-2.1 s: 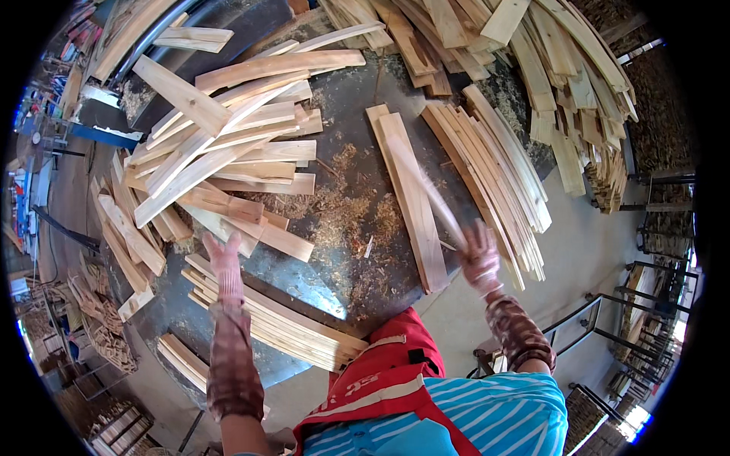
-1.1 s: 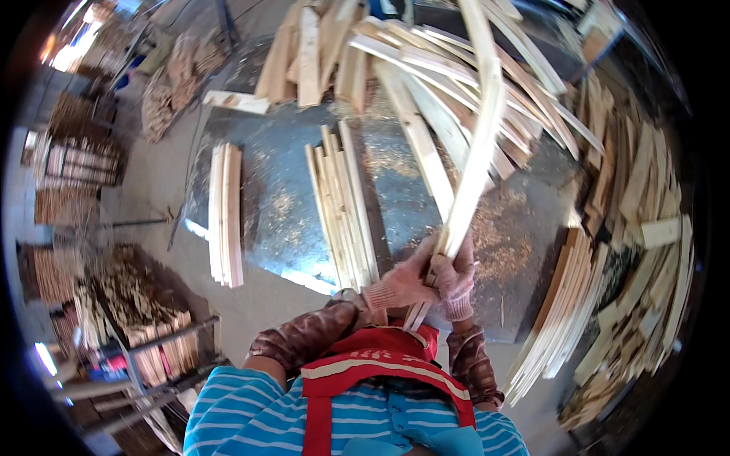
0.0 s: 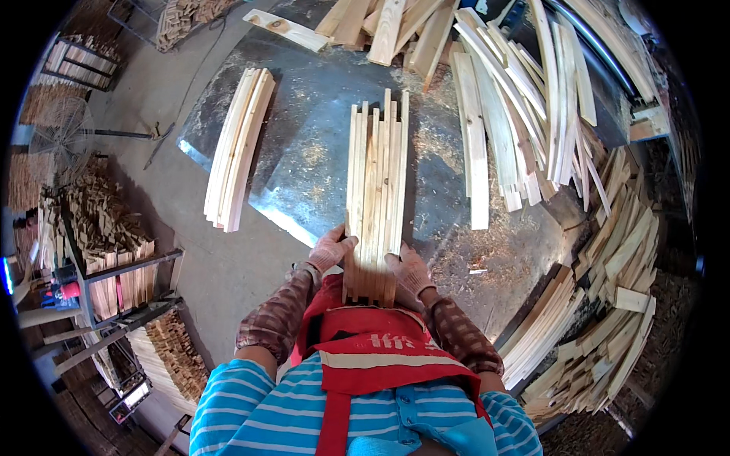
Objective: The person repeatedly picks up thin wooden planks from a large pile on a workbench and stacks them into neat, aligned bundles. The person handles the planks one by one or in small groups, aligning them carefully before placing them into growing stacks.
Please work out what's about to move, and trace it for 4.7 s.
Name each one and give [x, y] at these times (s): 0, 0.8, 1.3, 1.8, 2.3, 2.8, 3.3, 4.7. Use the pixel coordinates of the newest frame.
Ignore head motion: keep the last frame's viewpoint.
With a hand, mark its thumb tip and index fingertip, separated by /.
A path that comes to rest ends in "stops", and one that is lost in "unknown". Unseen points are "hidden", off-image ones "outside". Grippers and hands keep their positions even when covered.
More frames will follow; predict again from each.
long pale wooden plank: [399, 188] [399, 195] [415, 204] [425, 205] [402, 189] [277, 149] [259, 144] [263, 138]
bundle of aligned wooden planks: [374, 203] [371, 202] [366, 201] [368, 202] [375, 185] stops
left hand: [355, 239]/[350, 225] [352, 236]/[346, 221] [342, 235]/[341, 220] [342, 232]/[340, 224] [339, 234]/[330, 210] [237, 191]/[213, 180] [242, 191]/[217, 180] [246, 179]/[215, 161]
right hand: [387, 257]/[398, 243] [390, 257]/[392, 250] [418, 247]/[411, 246] [428, 253]/[425, 257] [422, 271]/[420, 267] [275, 203]/[278, 199] [241, 198]/[261, 194] [241, 191]/[255, 194]

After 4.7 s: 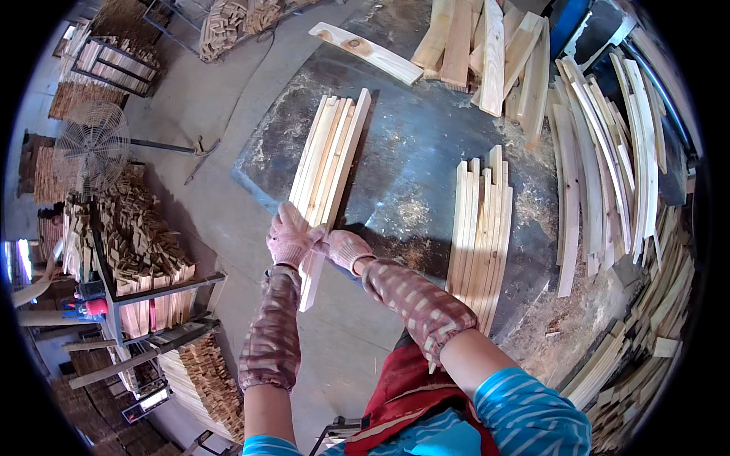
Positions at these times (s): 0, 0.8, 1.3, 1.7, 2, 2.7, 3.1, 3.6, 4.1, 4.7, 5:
bundle of aligned wooden planks: [479, 245] [479, 245] [479, 245] [479, 245] [479, 245] [479, 245] [471, 268] [463, 257] [473, 259] stops
tan wooden plank: [560, 188] [560, 188] [552, 172] [543, 203] [521, 226] [421, 243] [438, 254] [430, 247] hidden hidden hidden
pale wooden plank: [570, 203] [570, 203] [563, 185] [559, 248] [552, 275] [577, 370] hidden hidden hidden hidden hidden
tan wooden plank: hidden hidden [674, 173] [674, 173] [674, 173] [674, 173] [674, 173] [674, 173] [653, 159] [470, 143] [413, 239]
pale wooden plank: hidden hidden hidden hidden hidden hidden hidden [653, 153] [653, 153] [618, 126] [623, 161]
left hand: [321, 230]/[282, 206] [316, 230]/[276, 202] [404, 228]/[386, 189] [543, 258]/[537, 245] [487, 303]/[488, 288] [415, 312]/[404, 302] [434, 298]/[430, 287] [429, 299]/[427, 288] [532, 241]/[525, 211] [452, 249]/[447, 236] [415, 310]/[405, 303]
right hand: [314, 243]/[329, 245] [355, 245]/[358, 243] [541, 253]/[550, 242] [545, 299]/[530, 289] [529, 334]/[524, 325] [537, 401]/[536, 411] [525, 333]/[526, 323] [586, 247]/[598, 234] [610, 221]/[621, 211] [630, 192]/[635, 198] [626, 223]/[632, 219]

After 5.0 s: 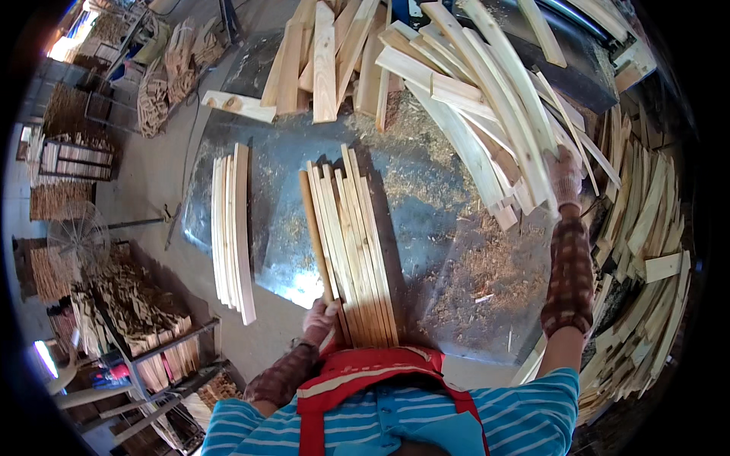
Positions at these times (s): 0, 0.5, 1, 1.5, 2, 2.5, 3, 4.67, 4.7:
pale wooden plank: [519, 91] [499, 224] [289, 240] [325, 262] [321, 265] hidden hidden hidden hidden
pale wooden plank: [496, 91] [496, 91] [496, 91] [486, 69] [393, 240] [380, 237] stops
reddish-streaked wooden plank: hidden [470, 231] [470, 231] [470, 231] [470, 231] [491, 214] [444, 251] [311, 280] [322, 277]
left hand: [337, 305]/[331, 300] [386, 288]/[379, 260] [307, 277]/[307, 274] [345, 294]/[335, 283] [346, 290]/[338, 287] [351, 272]/[330, 246] [404, 267]/[407, 260] [319, 289]/[317, 272] [325, 288]/[322, 272]
right hand: [546, 155]/[555, 148] [449, 296]/[450, 294] [494, 169]/[515, 160] [511, 158]/[529, 133] [397, 332]/[408, 309] [436, 237]/[446, 227] [496, 186]/[527, 171] [465, 329]/[464, 322] [466, 330]/[466, 322]

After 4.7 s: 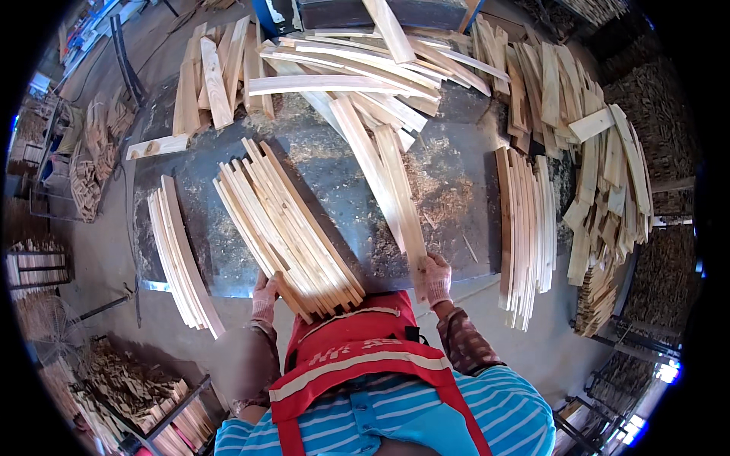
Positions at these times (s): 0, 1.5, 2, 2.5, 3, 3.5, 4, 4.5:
bundle of aligned wooden planks: [285, 234] [285, 234] [285, 234] [284, 232] [285, 225] [278, 216] stops
pinkish wooden plank: [401, 205] [451, 177] stops
tan wooden plank: [366, 165] [345, 193] [279, 221] [257, 251] hidden hidden hidden hidden
pale wooden plank: hidden [365, 36] [384, 182] [324, 218] [320, 221] hidden hidden hidden
wide pale wooden plank: hidden [370, 4] [370, 4] [370, 4] [360, 7] [350, 45] [336, 23] [336, 23]
tan wooden plank: hidden hidden hidden hidden outside outside [343, 37] [320, 120]
left hand: [275, 277]/[268, 265] [334, 205]/[372, 194] [296, 251]/[287, 258] [274, 270]/[267, 271] [271, 235]/[249, 226] [361, 135]/[365, 135] [339, 137]/[307, 127] [324, 198]/[313, 172]
right hand: [423, 258]/[420, 253] [393, 100]/[404, 85] [437, 240]/[439, 235] [352, 244]/[357, 248] [376, 78]/[410, 60] [366, 138]/[374, 114] [337, 137]/[354, 113] [384, 33]/[403, 18]

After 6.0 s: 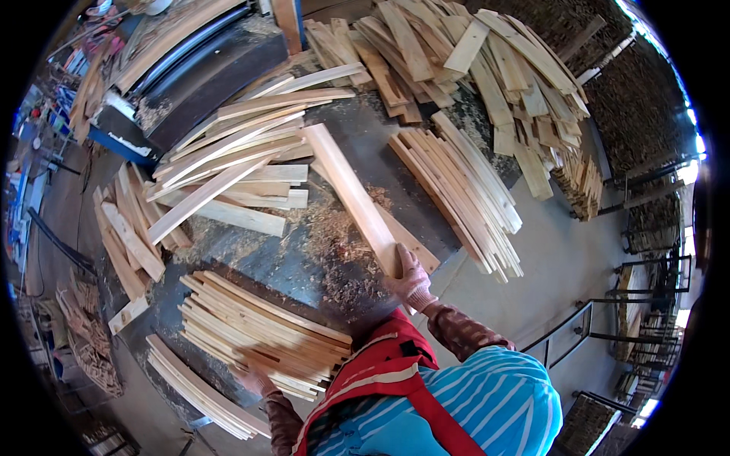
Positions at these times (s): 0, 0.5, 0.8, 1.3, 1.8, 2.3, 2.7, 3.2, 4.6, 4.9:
long pale wooden plank: [208, 388] [208, 388] [208, 388] [208, 388] [208, 388] [208, 388] [208, 388] [207, 379] [217, 364] [206, 361]
pinkish wooden plank: [394, 228] [394, 228] [360, 200] [374, 197] [370, 210] [352, 226] [358, 235] stops
pale wooden plank: [356, 199] [299, 200] [224, 301] [194, 372] [196, 376] [190, 420] [185, 389] [181, 397] stops
left hand: [249, 360]/[231, 362] [362, 249]/[354, 238] [283, 320]/[275, 317] [244, 386]/[233, 384] [238, 392]/[234, 392] [220, 433]/[212, 432] [203, 411]/[199, 410] [217, 390]/[194, 397] [212, 397]/[189, 400] [211, 395]/[190, 402]
right hand: [386, 281]/[402, 244] [359, 274]/[355, 246] [387, 240]/[390, 208] [402, 232]/[399, 208] [393, 252]/[395, 230] [364, 259]/[363, 234] [234, 388]/[234, 381] [234, 396]/[234, 393] [241, 384]/[241, 369] [233, 399]/[221, 381]

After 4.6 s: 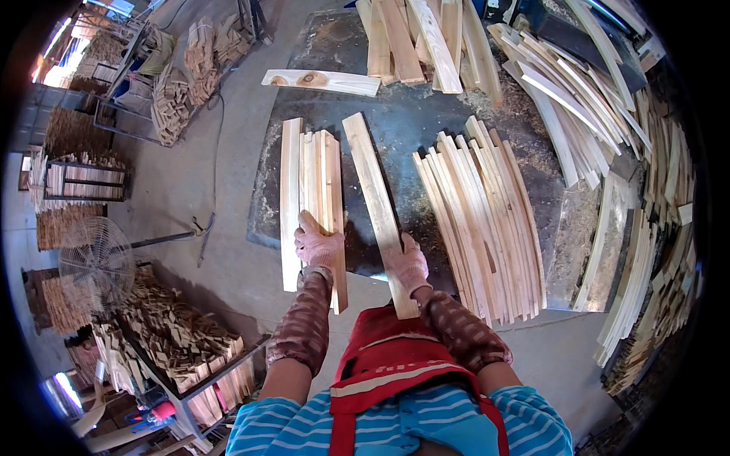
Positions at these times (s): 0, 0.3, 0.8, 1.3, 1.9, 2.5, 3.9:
long pale wooden plank: [378, 211] [378, 200] [378, 202] [381, 206] [375, 203] [374, 206] [413, 232]
bundle of aligned wooden planks: [485, 222] [485, 222] [485, 222] [485, 222] [470, 223] [457, 232] [460, 234]
pale wooden plank: [290, 203] [290, 203] [295, 198] [299, 186] [301, 195] stops
left hand: [339, 236]/[302, 215] [339, 232]/[298, 217] [288, 250]/[293, 253] [307, 244]/[297, 236] [445, 260]/[431, 240] [432, 256]/[413, 245] [427, 266]/[415, 255]
right hand: [389, 252]/[401, 239] [370, 260]/[380, 233] [336, 271]/[344, 248] [369, 263]/[370, 249] [522, 242]/[525, 240] [502, 259]/[506, 252] [503, 256]/[509, 241]

